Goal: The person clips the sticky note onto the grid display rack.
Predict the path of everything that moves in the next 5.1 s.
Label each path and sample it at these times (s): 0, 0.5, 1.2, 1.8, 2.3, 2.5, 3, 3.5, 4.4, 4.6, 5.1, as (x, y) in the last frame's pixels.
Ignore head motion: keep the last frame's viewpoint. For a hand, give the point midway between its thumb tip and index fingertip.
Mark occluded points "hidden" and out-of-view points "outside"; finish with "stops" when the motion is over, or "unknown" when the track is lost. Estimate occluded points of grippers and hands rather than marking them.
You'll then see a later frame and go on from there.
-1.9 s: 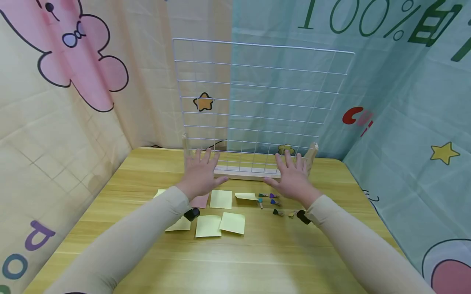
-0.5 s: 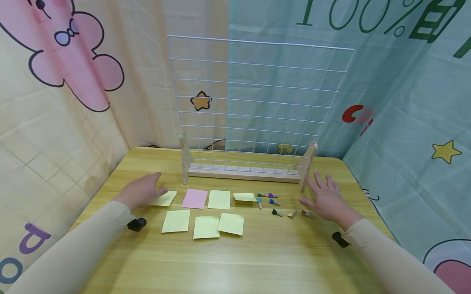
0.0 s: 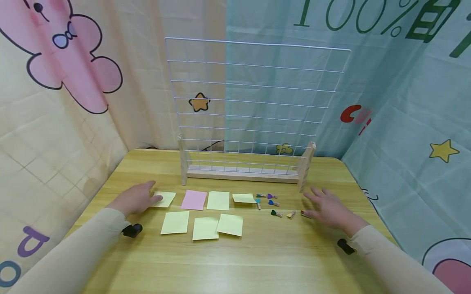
yellow sticky note: (164, 199) (164, 199) (164, 200) (164, 200) (164, 200) (164, 199) (163, 196) (169, 178) (185, 154) (189, 150) (193, 142)
red heart clothespin: (303, 213) (303, 213) (306, 215) (304, 215) (303, 214) (304, 212) (301, 205) (288, 193) (249, 165) (242, 159) (226, 142)
left hand: (155, 191) (157, 194) (153, 194) (153, 192) (154, 190) (155, 189) (157, 186) (161, 168) (176, 146) (179, 142) (185, 132)
right hand: (302, 204) (306, 214) (304, 220) (303, 219) (301, 217) (303, 217) (298, 209) (286, 196) (249, 165) (242, 158) (227, 141)

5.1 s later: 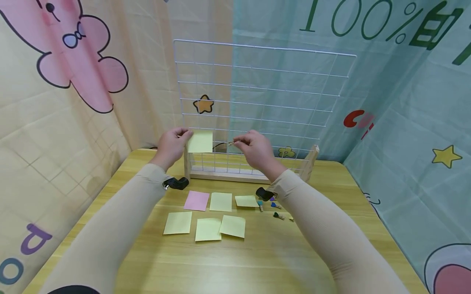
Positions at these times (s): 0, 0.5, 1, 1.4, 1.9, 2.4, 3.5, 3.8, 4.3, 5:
yellow sticky note: (200, 142) (203, 139) (205, 138) (205, 139) (207, 134) (206, 130) (211, 128) stops
red heart clothespin: (231, 144) (223, 131) (219, 128) (217, 127) (215, 122) (214, 116) (220, 115) stops
left hand: (190, 132) (193, 129) (194, 127) (195, 128) (196, 124) (196, 118) (200, 118) stops
right hand: (232, 142) (222, 130) (217, 126) (216, 125) (214, 120) (213, 114) (218, 112) stops

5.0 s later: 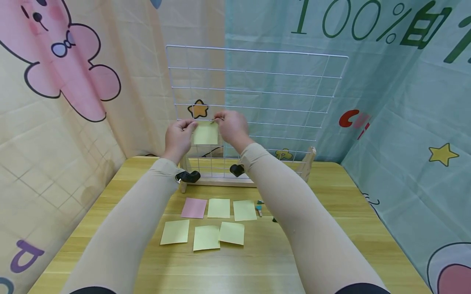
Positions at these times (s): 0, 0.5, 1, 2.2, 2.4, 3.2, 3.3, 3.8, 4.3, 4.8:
left hand: (194, 122) (195, 122) (194, 122) (194, 123) (194, 123) (192, 123) (191, 123) (187, 125) (182, 136) (184, 156)
right hand: (212, 118) (211, 117) (211, 117) (210, 118) (211, 117) (231, 131) (235, 135) (257, 147) (269, 156) (274, 163)

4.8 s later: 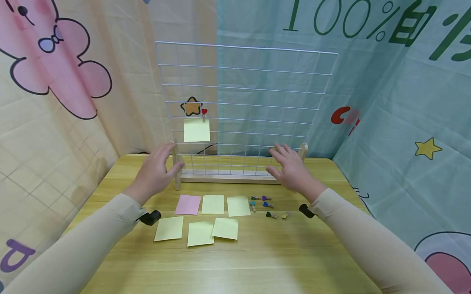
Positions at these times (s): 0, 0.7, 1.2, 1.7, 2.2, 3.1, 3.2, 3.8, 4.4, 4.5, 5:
left hand: (177, 153) (179, 164) (178, 172) (179, 177) (181, 185) (182, 196) (182, 197) (182, 201) stops
right hand: (267, 159) (272, 166) (274, 173) (275, 177) (276, 182) (278, 197) (278, 198) (278, 207) (279, 213) (279, 214) (282, 218)

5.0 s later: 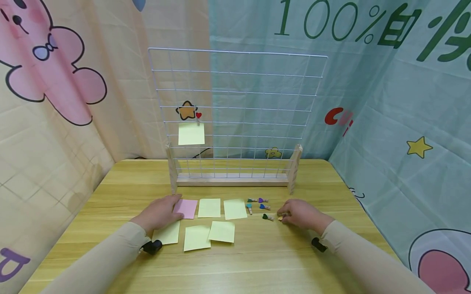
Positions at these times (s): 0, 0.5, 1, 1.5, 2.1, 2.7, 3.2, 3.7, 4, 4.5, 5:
pink sticky note: (186, 209) (186, 209) (187, 209) (187, 209) (186, 215) (186, 213) (181, 213) (181, 209) (182, 206) (186, 198) (187, 196)
yellow heart clothespin: (281, 217) (281, 217) (282, 218) (282, 218) (282, 218) (283, 217) (284, 215) (283, 213) (283, 211) (281, 207) (280, 205)
left hand: (180, 206) (180, 206) (179, 205) (179, 207) (178, 206) (176, 203) (175, 203) (173, 201) (172, 197) (176, 194) (178, 189)
right hand: (279, 220) (280, 221) (282, 220) (281, 220) (281, 222) (283, 222) (282, 219) (282, 218) (280, 214) (278, 211) (277, 207)

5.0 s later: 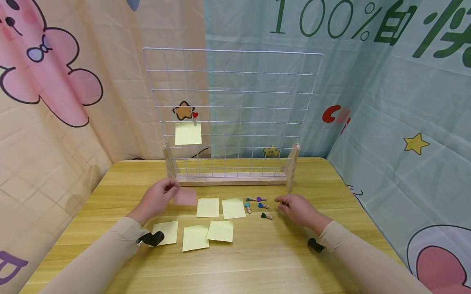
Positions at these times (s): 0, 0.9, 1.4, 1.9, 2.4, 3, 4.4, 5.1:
pink sticky note: (185, 196) (193, 190) (196, 186) (202, 180) (209, 173) (214, 160) (213, 137) (212, 135)
yellow heart clothespin: (278, 204) (275, 202) (271, 197) (266, 187) (261, 178) (256, 165) (231, 132) (221, 125)
left hand: (176, 189) (181, 183) (184, 178) (191, 170) (197, 165) (202, 152) (200, 128) (201, 125)
right hand: (276, 206) (273, 202) (270, 197) (265, 188) (261, 177) (257, 165) (232, 132) (222, 123)

